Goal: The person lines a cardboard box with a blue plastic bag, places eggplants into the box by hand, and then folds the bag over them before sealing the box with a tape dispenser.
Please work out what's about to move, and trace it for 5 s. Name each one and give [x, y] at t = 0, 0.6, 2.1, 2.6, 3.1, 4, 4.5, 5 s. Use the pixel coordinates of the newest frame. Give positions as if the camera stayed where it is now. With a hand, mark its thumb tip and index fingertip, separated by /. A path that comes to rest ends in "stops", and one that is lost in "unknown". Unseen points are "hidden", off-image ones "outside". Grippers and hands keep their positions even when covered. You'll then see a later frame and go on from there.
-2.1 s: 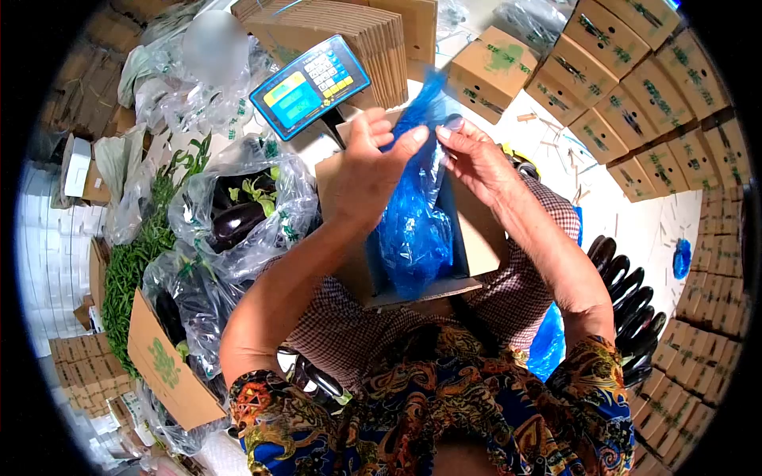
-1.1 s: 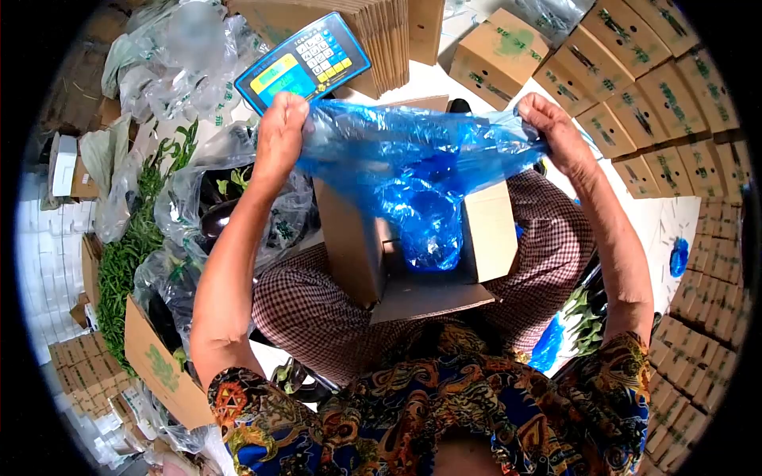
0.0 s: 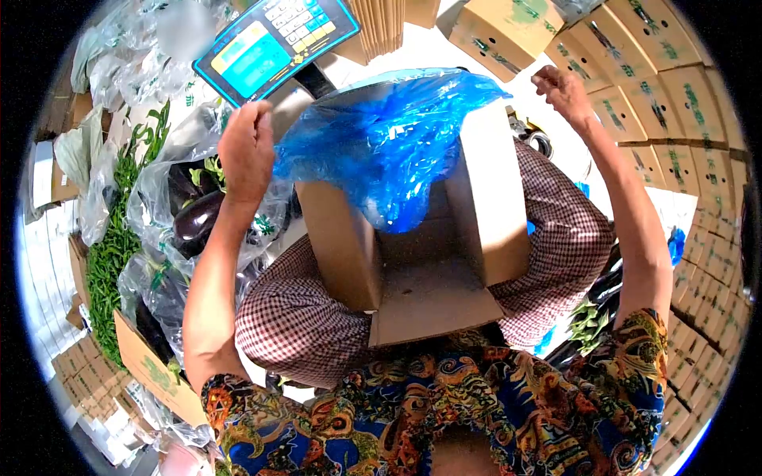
blue plastic bag: [387, 143] [413, 122] [421, 197] [423, 202] [406, 212] [418, 205] [411, 194] [433, 179]
left hand: [267, 113]/[268, 106] [419, 191]/[446, 144] [311, 245]/[294, 208] [322, 216]/[322, 201] [318, 235]/[318, 219] [341, 157]/[341, 148] [316, 196]/[315, 183] [208, 232]/[195, 198]
right hand: [536, 79]/[534, 80] [464, 203]/[453, 186] [529, 278]/[521, 267] [541, 219]/[541, 198] [523, 197]/[528, 192] [542, 145]/[528, 138] [417, 187]/[398, 165] [410, 196]/[419, 188]

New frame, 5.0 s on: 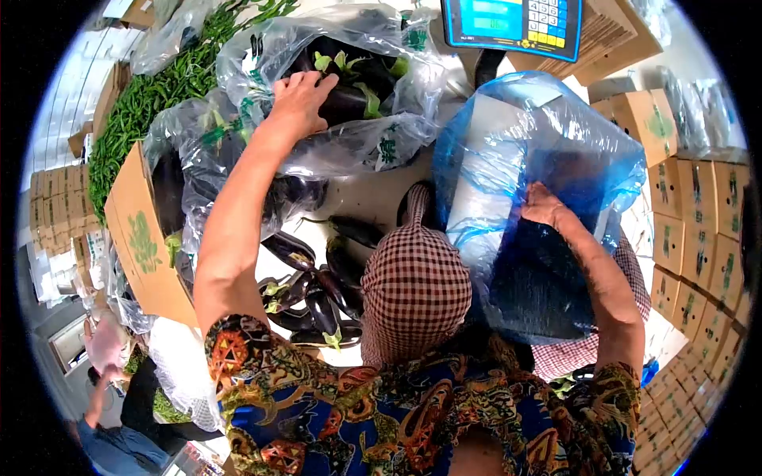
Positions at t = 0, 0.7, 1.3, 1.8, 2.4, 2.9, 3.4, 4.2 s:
plump purple eggplant: [337, 102] [292, 137] [557, 165] [526, 231] hidden hidden hidden hidden
eggplant with scarred tip: hidden hidden hidden hidden hidden [359, 79] [356, 92] [266, 86]
left hand: [322, 118]/[334, 77] [240, 125]/[309, 115] [521, 206]/[528, 126] [423, 172]/[426, 160] [382, 176]/[382, 152] [413, 56]/[377, 45] [334, 58]/[351, 56] [220, 166]/[314, 122]
right hand: [519, 205]/[524, 202] [530, 222]/[526, 213] [582, 137]/[542, 115] [530, 202]/[517, 205] [499, 208]/[510, 192] [499, 212]/[504, 195] [495, 207]/[502, 187] [503, 217]/[510, 216]

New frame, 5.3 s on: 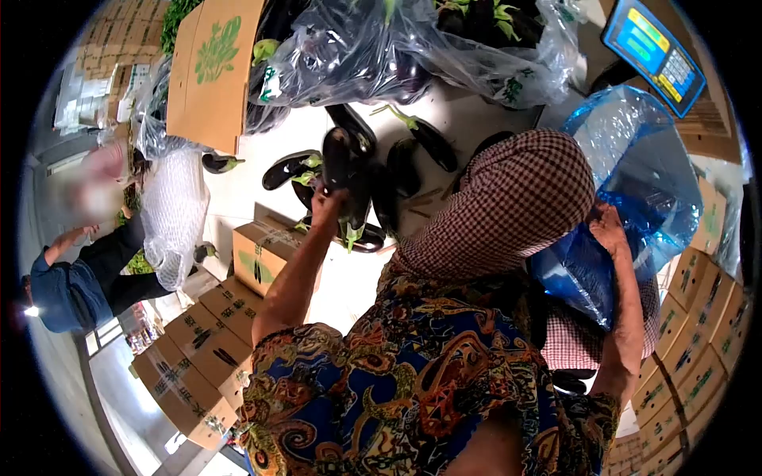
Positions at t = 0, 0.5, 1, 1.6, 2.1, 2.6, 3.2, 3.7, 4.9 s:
eggplant with scarred tip: [337, 161] [341, 138] stops
slender curved eggplant: hidden hidden [459, 6] outside outside [697, 180] [663, 231] [612, 209] [618, 201]
short dark eggplant: hidden hidden hidden hidden hidden hidden hidden [586, 55] outside
left hand: [343, 191]/[338, 180] [386, 120]/[383, 108] [468, 8]/outside outside outside [626, 257]/[653, 256] [625, 280]/[643, 254] [582, 295]/[610, 279] outside
right hand: [585, 220]/[591, 212] [583, 225]/[589, 216] [578, 231]/[583, 216] [607, 199]/[610, 191] [631, 215]/[626, 200] [689, 192]/[671, 153] [671, 220]/[651, 209] [608, 200]/[640, 201] [593, 214]/[604, 209]

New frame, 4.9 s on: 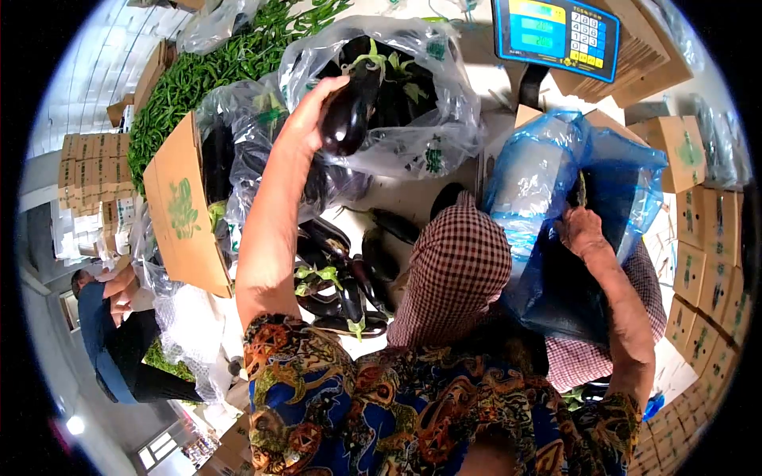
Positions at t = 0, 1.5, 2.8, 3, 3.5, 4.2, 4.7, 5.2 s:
blue plastic bag: [574, 220] [574, 220] [570, 223] [568, 227] [565, 230] [571, 220] [569, 217] [553, 223]
short dark eggplant: [349, 111] [628, 245] [562, 185] stops
left hand: [346, 76]/[365, 86] [617, 243]/[652, 241] [520, 154]/[518, 145] [517, 156]/[514, 149] [511, 164]/[510, 158] [522, 115]/[519, 114] [531, 152]/[526, 150] [491, 106]/[486, 111]
right hand: [558, 226]/[568, 215] [633, 200]/[612, 177] [547, 231]/[556, 238] [531, 234]/[538, 238] [523, 240]/[535, 237] [576, 200]/[577, 181] [644, 167]/[643, 149] [603, 121]/[605, 113]

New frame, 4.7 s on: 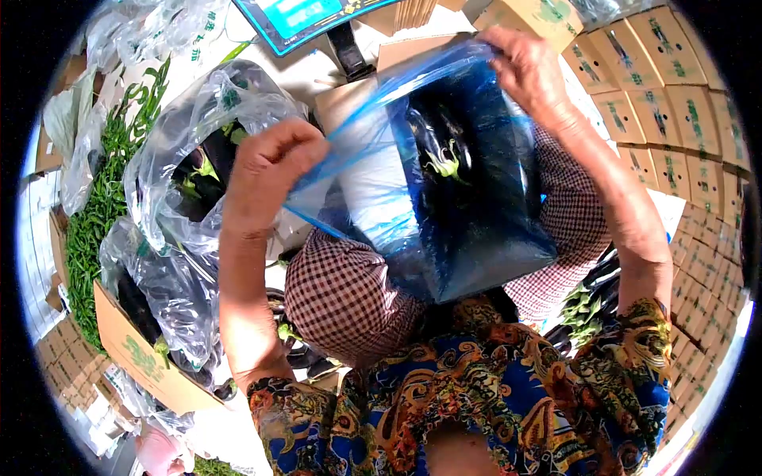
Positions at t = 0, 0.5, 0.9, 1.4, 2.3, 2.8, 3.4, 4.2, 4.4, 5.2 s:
blue plastic bag: [429, 173] [434, 174] [420, 173] [471, 169] stops
large long eggplant: hidden hidden [216, 172] [223, 157] [201, 263] [416, 153] [463, 157] [452, 155] [477, 143] [613, 272]
left hand: [320, 149]/[318, 149] [298, 109]/[298, 115] [345, 176]/[345, 162] [241, 167]/[217, 172] [146, 260]/[198, 220] [434, 170]/[394, 86] [441, 187]/[436, 146] [435, 163]/[437, 131] [449, 166]/[448, 133] [616, 235]/[664, 234]
right hand: [490, 57]/[476, 38] [430, 36]/[429, 27] [461, 63]/[459, 56] [447, 200]/[427, 182] [443, 204]/[433, 184] [461, 252]/[407, 135] [478, 231]/[467, 153] [469, 227]/[471, 158] [501, 236]/[497, 163] [650, 295]/[622, 251]

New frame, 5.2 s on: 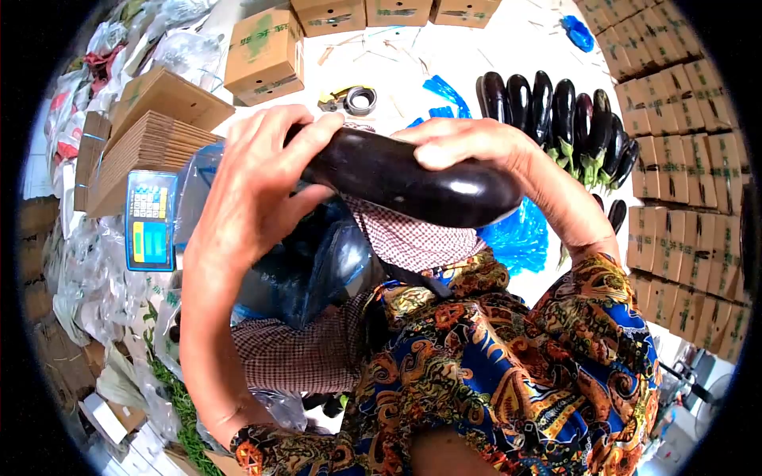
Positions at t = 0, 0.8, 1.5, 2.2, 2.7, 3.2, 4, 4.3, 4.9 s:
large long eggplant: [405, 176] [502, 100] [575, 112] [566, 109] hidden hidden hidden hidden hidden
glossy dark eggplant: hidden hidden hidden hidden hidden hidden [220, 327] [225, 321] [211, 382]
clear plastic sack of eggplants: [192, 344] [192, 344] [192, 344] [192, 344] [192, 344] [197, 352] [211, 350] [213, 349] [202, 355]
left hand: [308, 188]/[335, 111] [476, 183]/[468, 150] [405, 209]/[402, 195] [375, 231]/[370, 222] [231, 339]/[224, 320] [217, 362]/[215, 360] [243, 337]/[244, 334] [232, 309]/[228, 330] [210, 398]/[205, 367]
right hand: [417, 160]/[378, 157] [496, 116]/[494, 109] [566, 126]/[588, 124] [579, 136]/[588, 119] [517, 85]/[514, 80] [253, 203]/[246, 199] [243, 297]/[243, 298] [252, 301]/[250, 301] [239, 327]/[236, 325]

